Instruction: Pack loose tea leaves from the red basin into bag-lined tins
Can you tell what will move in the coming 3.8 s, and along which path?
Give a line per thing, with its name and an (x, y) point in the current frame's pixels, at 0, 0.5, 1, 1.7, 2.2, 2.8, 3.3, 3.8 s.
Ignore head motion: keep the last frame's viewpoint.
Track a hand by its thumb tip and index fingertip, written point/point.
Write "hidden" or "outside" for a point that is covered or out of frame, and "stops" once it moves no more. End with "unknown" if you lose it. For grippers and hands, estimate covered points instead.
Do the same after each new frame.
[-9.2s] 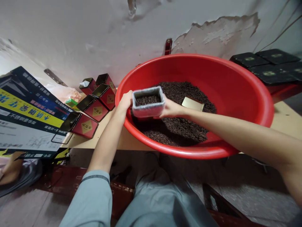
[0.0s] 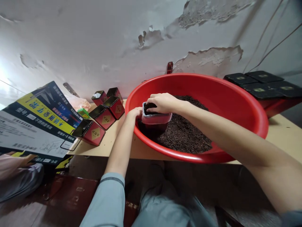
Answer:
right hand: (148, 109)/(147, 105) (156, 108)/(151, 112) (174, 100)/(169, 101) (168, 132)/(171, 134) (161, 91)/(166, 97) (150, 114)/(146, 107) (151, 122)/(145, 109) (157, 125)/(149, 111)

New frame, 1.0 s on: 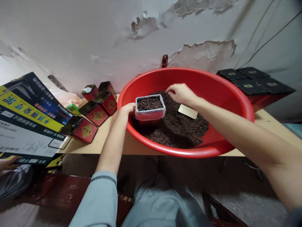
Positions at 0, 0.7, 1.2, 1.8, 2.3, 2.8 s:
right hand: (168, 96)/(163, 96) (162, 128)/(164, 130) (155, 86)/(160, 93) (143, 110)/(140, 103) (144, 119)/(138, 106) (150, 122)/(142, 107)

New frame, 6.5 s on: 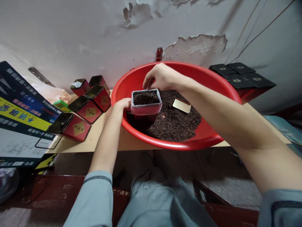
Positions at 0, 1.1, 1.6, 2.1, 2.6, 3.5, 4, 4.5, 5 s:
right hand: (143, 91)/(143, 89) (165, 123)/(160, 120) (167, 94)/(162, 92) (152, 88)/(146, 89) (170, 127)/(162, 126) (133, 96)/(133, 92) (141, 89)/(133, 91) (145, 112)/(135, 99) (150, 94)/(154, 98)

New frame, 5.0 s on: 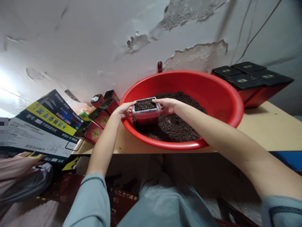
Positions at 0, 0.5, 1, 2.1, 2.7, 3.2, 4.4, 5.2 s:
clear plastic liner bag: (146, 109) (145, 103) (144, 102) (146, 102) (145, 103) (144, 104) (147, 106) (154, 104)
left hand: (139, 100)/(137, 106) (130, 103)/(130, 96) (125, 99)/(126, 95) (130, 102)/(127, 102) (141, 116)/(130, 93) (140, 112)/(139, 103) (139, 102)/(143, 100) (161, 106)/(156, 98)
right hand: (151, 102)/(154, 105) (158, 101)/(157, 92) (158, 90)/(159, 84) (161, 94)/(163, 96) (152, 117)/(147, 103) (149, 115)/(144, 103) (145, 106)/(144, 99) (147, 101)/(148, 97)

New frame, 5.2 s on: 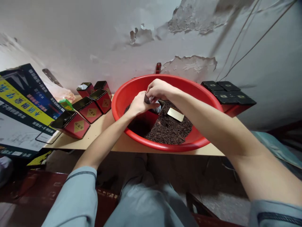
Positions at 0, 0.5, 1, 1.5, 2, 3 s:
red rectangular tea tin: (149, 114) (149, 114) (149, 114) (149, 114) (149, 114) (143, 110)
clear plastic liner bag: (152, 103) (146, 107) (147, 105) (147, 107) (145, 108) (144, 107)
left hand: (157, 107)/(153, 99) (148, 104)/(145, 104) (147, 103)/(149, 106) (146, 106)/(148, 105) (144, 104)/(146, 104) (141, 117)/(144, 106)
right hand: (144, 100)/(146, 96) (142, 100)/(140, 101) (144, 93)/(146, 97) (143, 103)/(146, 105) (147, 104)/(145, 108) (148, 118)/(143, 108)

